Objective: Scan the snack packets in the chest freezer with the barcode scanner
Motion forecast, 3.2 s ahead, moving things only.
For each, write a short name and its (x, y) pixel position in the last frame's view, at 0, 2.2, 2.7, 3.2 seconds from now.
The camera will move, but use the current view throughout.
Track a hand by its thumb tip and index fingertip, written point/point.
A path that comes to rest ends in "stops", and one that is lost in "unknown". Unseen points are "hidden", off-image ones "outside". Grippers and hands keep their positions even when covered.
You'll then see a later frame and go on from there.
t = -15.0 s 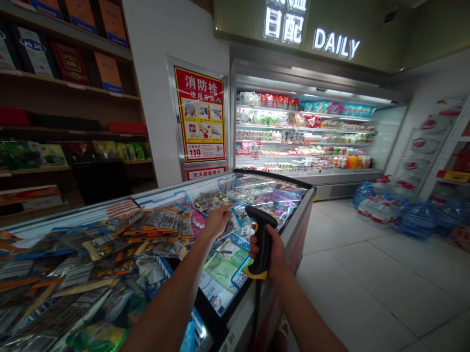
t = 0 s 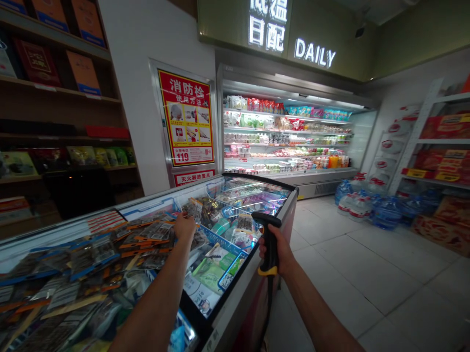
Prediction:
black and yellow barcode scanner: (269, 241) (241, 244) (189, 232) (106, 235)
left hand: (191, 217)/(188, 213) (196, 225)/(197, 220) (183, 239)/(198, 233) (89, 228)/(117, 237)
right hand: (268, 224)/(262, 231) (239, 226)/(237, 233) unknown

